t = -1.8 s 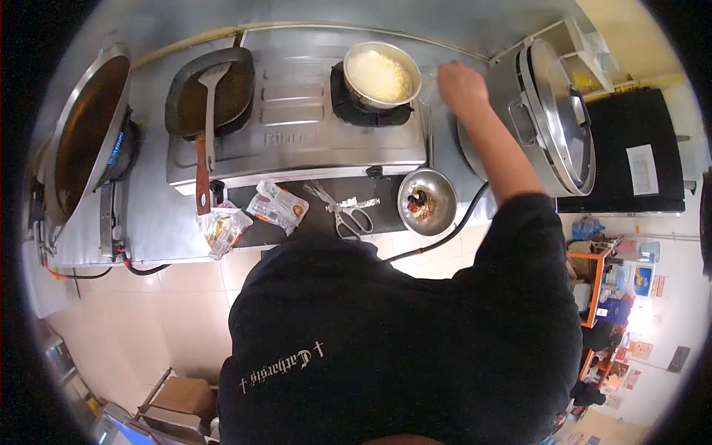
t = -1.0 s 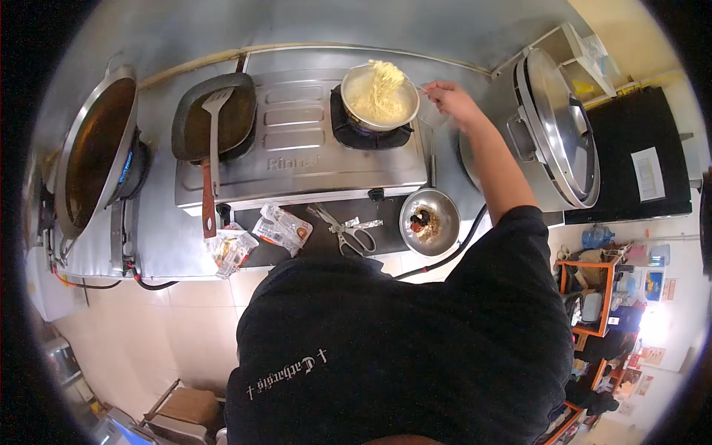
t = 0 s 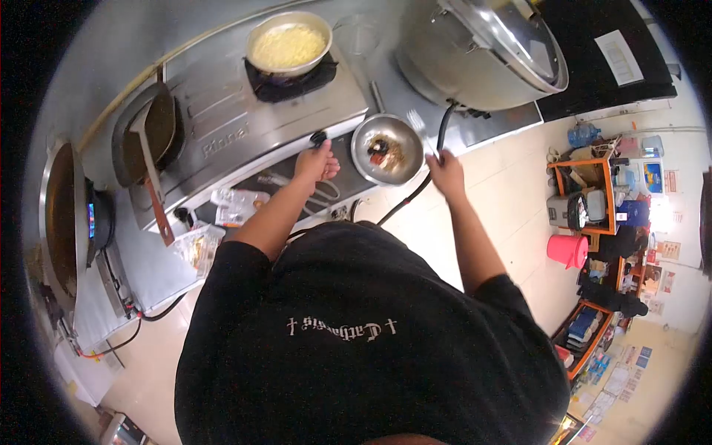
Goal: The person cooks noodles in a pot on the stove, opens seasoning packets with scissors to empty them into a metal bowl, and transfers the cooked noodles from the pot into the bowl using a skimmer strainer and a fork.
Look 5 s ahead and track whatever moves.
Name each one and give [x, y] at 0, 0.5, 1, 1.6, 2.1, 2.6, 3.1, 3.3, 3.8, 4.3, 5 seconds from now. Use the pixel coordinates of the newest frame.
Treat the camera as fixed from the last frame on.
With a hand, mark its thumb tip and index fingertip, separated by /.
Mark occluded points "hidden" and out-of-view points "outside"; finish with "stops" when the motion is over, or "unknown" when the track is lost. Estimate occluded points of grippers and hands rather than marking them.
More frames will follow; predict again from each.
metal fork: [424, 135] [374, 87] [369, 73] [360, 50] [284, 32] [294, 28] [304, 25] [330, 9] [294, 31] [306, 42] [332, 11]
wire skimmer strainer: [363, 53] [363, 53] [368, 30] [221, 15] [223, 27] [256, 49] [265, 49] [266, 47] [274, 48] [270, 47] [263, 54]
yellow noodles: [289, 48] [289, 48] [289, 48] [289, 48] [289, 48] [292, 43] [292, 46] [305, 38] [295, 45] [295, 43] [298, 38]
left hand: [329, 144]/[333, 158] [330, 158]/[316, 163] [329, 144]/[327, 151] [277, 78]/[275, 78] [190, 96]/[175, 102] [221, 91]/[211, 88] [253, 77]/[242, 90] [243, 73]/[235, 75] [259, 73]/[250, 76] [259, 72]/[244, 77] [255, 78]/[251, 94]
right hand: [426, 154]/[436, 157] [384, 105]/[397, 100] [375, 72]/[381, 75] [364, 73]/[356, 74] [303, 31]/[305, 32] [337, 25]/[337, 27] [330, 25]/[328, 26] [346, 13]/[345, 15] [321, 33]/[319, 34] [326, 39]/[325, 39] [349, 6]/[349, 7]

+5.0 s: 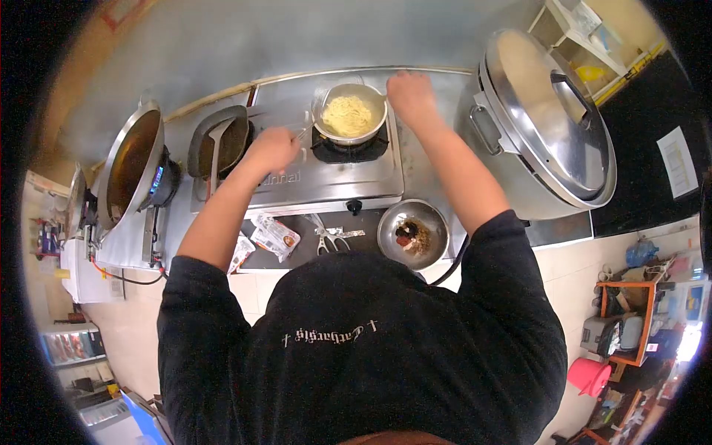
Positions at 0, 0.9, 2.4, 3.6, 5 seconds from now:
metal fork: [378, 95] [353, 112] [348, 80] [368, 93] [433, 263]
wire skimmer strainer: [317, 120] [318, 124] [302, 128] [320, 116] [379, 230]
yellow noodles: [347, 115] [348, 119] [332, 95] [335, 78] [411, 238]
left hand: [297, 143]/[294, 155] [300, 138]/[293, 149] [301, 155]/[308, 165] [319, 161]/[327, 172] [330, 242]/[324, 239]
right hand: [393, 92]/[395, 93] [370, 111]/[369, 109] [365, 91]/[366, 88] [390, 115]/[387, 105] [434, 287]/[435, 274]

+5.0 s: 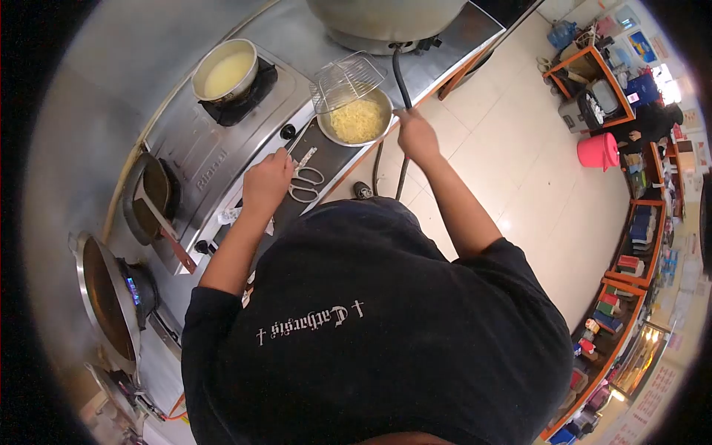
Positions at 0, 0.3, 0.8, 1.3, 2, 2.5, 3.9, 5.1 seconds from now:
metal fork: [388, 111] [373, 103] [285, 82] [220, 76] [211, 43] [210, 17] [211, 41] hidden
wire skimmer strainer: [318, 112] [231, 75] [145, 79] [124, 156] [165, 94] [186, 82] [169, 78] [189, 75]
left hand: [288, 159]/[281, 162] [222, 149]/[220, 155] [140, 136]/[140, 147] [142, 203]/[148, 215] [172, 132]/[174, 144] [196, 112]/[208, 119] [180, 109]/[191, 117] [180, 115]/[179, 122]
right hand: [407, 129]/[398, 120] [399, 117]/[392, 109] [234, 36]/[237, 36] [229, 58]/[232, 59] [224, 30]/[227, 36] [232, 6]/[232, 6] [227, 23]/[231, 30] [247, 42]/[248, 43]

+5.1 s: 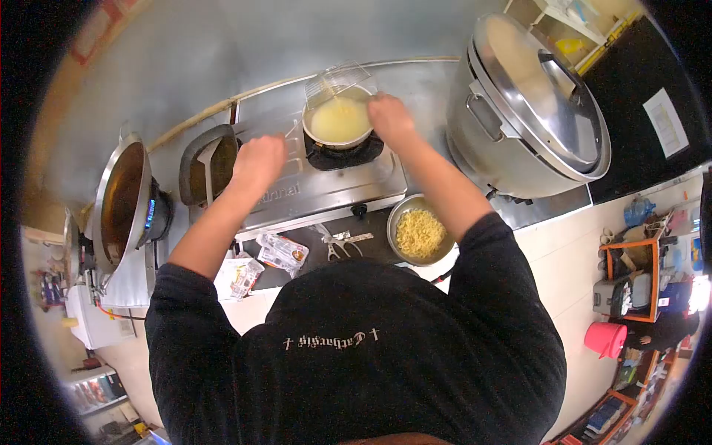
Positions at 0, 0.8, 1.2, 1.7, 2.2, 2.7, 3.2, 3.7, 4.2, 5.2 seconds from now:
metal fork: hidden hidden [377, 107] [354, 121] [393, 95] [416, 129] [427, 225] [455, 290] [433, 272] [439, 241]
wire skimmer strainer: [307, 112] [315, 127] [321, 127] [323, 124] [312, 124] [294, 111] [283, 94] [400, 222] [412, 229] [387, 182]
left hand: [279, 148]/[274, 151] [291, 157]/[287, 158] [295, 152]/[285, 159] [301, 142]/[284, 151] [281, 135]/[273, 147] [262, 143]/[260, 158] [250, 144]/[252, 161] [360, 251]/[353, 259] [353, 243]/[344, 236] [324, 219]/[314, 215]
right hand: [375, 111]/[376, 110] [369, 128]/[371, 128] [386, 114]/[387, 114] [372, 116]/[372, 113] [411, 98]/[406, 94] [438, 144]/[433, 139] [444, 242]/[440, 236] [461, 311]/[458, 306] [447, 301]/[447, 292] [453, 251]/[452, 245]

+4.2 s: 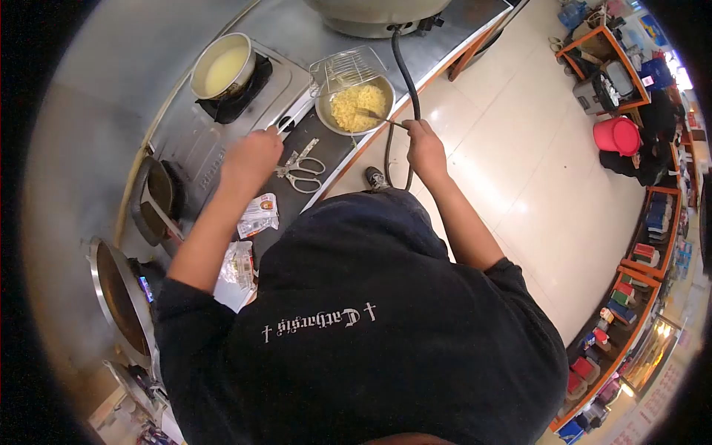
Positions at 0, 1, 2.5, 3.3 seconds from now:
metal fork: [382, 118] [368, 91] [373, 95] [386, 104]
wire skimmer strainer: [322, 88] [257, 59] [188, 95] [212, 93]
left hand: [278, 138]/[268, 140] [223, 127]/[217, 134] [183, 126]/[181, 133] [229, 144]/[225, 139]
right hand: [417, 136]/[410, 127] [388, 91]/[384, 87] [406, 94]/[400, 90] [402, 100]/[402, 101]

